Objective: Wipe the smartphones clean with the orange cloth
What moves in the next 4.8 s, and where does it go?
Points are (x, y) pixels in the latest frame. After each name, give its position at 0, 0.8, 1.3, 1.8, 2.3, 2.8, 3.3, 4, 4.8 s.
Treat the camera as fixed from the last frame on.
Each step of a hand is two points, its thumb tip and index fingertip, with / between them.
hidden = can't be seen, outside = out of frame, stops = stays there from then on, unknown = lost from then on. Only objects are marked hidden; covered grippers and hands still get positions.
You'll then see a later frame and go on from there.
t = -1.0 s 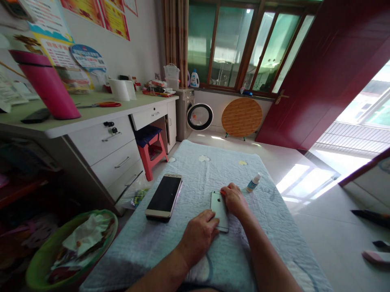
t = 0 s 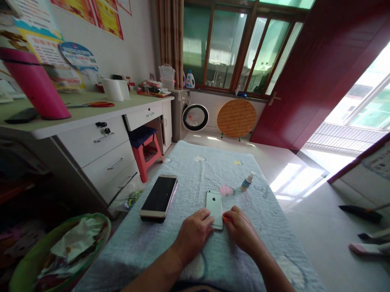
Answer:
orange cloth: (225, 218) (223, 198) (223, 200) (224, 222) (224, 234) (220, 226) (219, 226) (218, 226) (223, 228)
left hand: (211, 228)/(216, 224) (211, 228)/(216, 224) (211, 230)/(216, 223) (210, 229)/(215, 224) (211, 229)/(216, 223) (206, 220)/(213, 218) (208, 219)/(214, 219) (205, 220)/(212, 217) (208, 220)/(213, 220)
right hand: (226, 218)/(222, 222) (226, 196)/(221, 199) (224, 199)/(220, 201) (226, 221)/(222, 225) (228, 232)/(221, 238) (222, 228)/(219, 236) (209, 224)/(204, 230) (223, 227)/(219, 233) (212, 225)/(206, 226)

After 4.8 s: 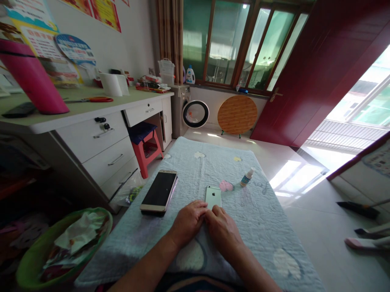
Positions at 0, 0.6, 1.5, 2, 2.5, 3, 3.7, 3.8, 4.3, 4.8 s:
orange cloth: (222, 223) (226, 224) (214, 198) (212, 190) (207, 215) (209, 189) (217, 217) (217, 221) (213, 197) (206, 208)
left hand: (208, 215)/(212, 214) (205, 215)/(211, 212) (212, 229)/(214, 231) (218, 238)/(217, 224) (215, 236)/(220, 229) (216, 237)/(219, 236) (214, 237)/(220, 236) (214, 237)/(221, 234) (216, 239)/(221, 235) (222, 242)/(226, 229)
right hand: (211, 220)/(206, 221) (229, 224)/(224, 226) (218, 199)/(214, 200) (212, 189)/(209, 195) (212, 219)/(208, 228) (209, 189)/(207, 192) (219, 221)/(216, 229) (219, 226)/(216, 236) (213, 196)/(210, 201) (209, 208)/(206, 214)

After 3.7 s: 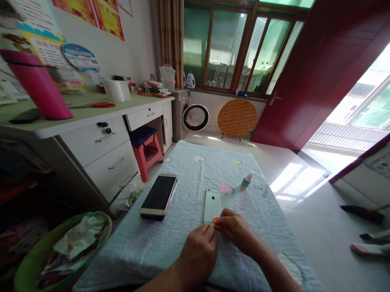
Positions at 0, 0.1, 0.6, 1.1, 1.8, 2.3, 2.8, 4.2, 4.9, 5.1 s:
orange cloth: (216, 221) (217, 225) (212, 200) (205, 212) (206, 197) (205, 219) (205, 202) (219, 191) (226, 221) (225, 229)
left hand: (213, 241)/(220, 240) (214, 242)/(221, 238) (215, 244)/(221, 240) (222, 247)/(225, 234) (235, 256)/(226, 233) (234, 255)/(228, 228) (233, 256)/(226, 230) (217, 226)/(218, 228) stops
right hand: (219, 225)/(215, 234) (219, 230)/(215, 240) (212, 199)/(209, 204) (208, 212)/(205, 218) (207, 198)/(204, 201) (207, 223)/(202, 227) (207, 203)/(202, 206) (221, 190)/(217, 192) (224, 211)/(219, 213) (227, 220)/(220, 221)

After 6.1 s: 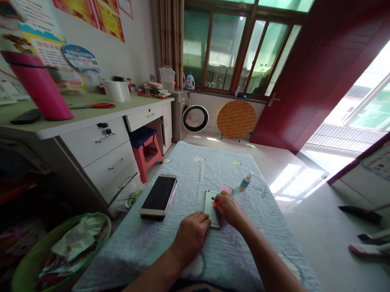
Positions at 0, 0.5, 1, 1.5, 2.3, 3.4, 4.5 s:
orange cloth: (214, 203) (210, 194) (213, 208) (218, 226) (206, 224) (214, 192) (220, 216)
left hand: (209, 223)/(212, 228) (207, 223)/(211, 229) (202, 223)/(208, 202) (201, 226)/(213, 217) (200, 220)/(208, 198) (211, 228)/(212, 233) (206, 228)/(211, 232)
right hand: (219, 204)/(214, 205) (211, 192)/(207, 194) (207, 216)/(205, 223) (220, 225)/(217, 232) (208, 223)/(204, 227) (215, 191)/(212, 194) (223, 217)/(220, 223)

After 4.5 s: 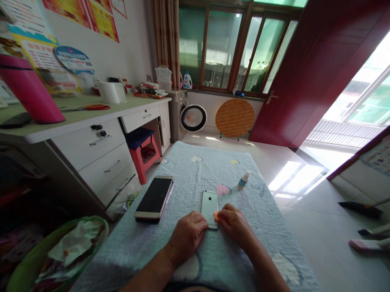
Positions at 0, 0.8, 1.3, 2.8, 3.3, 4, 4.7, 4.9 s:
silver iPhone with black screen: (210, 209) (210, 208) (210, 204) (208, 204) (204, 196) (211, 211) stops
orange cloth: (218, 217) (224, 215) (225, 213) (221, 194) (223, 203) (223, 197) (227, 204) (227, 204)
left hand: (203, 230)/(208, 234) (215, 223)/(210, 200) (209, 215)/(207, 193) (204, 206)/(203, 203) (195, 202)/(200, 200) (213, 232)/(215, 236) (195, 215)/(205, 208) (194, 217)/(205, 208)
right hand: (220, 218)/(217, 223) (224, 207)/(223, 204) (226, 207)/(224, 207) (223, 193)/(219, 193) (225, 195)/(223, 196) (224, 199)/(219, 199) (208, 219)/(214, 213) (205, 221)/(213, 208)

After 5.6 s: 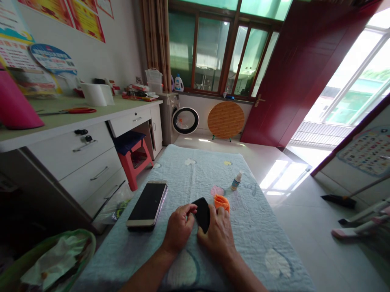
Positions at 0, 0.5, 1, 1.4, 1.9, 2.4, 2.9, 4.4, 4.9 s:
silver iPhone with black screen: (203, 214) (236, 211) (259, 209) (258, 211) stops
left hand: (191, 214)/(197, 207) (190, 212)/(195, 206) (190, 213)/(195, 207) (191, 213)/(195, 207) (191, 213)/(195, 207) (191, 214)/(196, 207) (192, 214)/(197, 208) (157, 205)/(147, 190) (155, 202)/(146, 186)
right hand: (205, 226)/(206, 210) (237, 222)/(241, 203) (255, 214)/(265, 204) (255, 214)/(265, 205) (255, 215)/(265, 206) (255, 213)/(266, 206) (224, 204)/(224, 194) (222, 204)/(217, 205) (219, 211)/(217, 210)

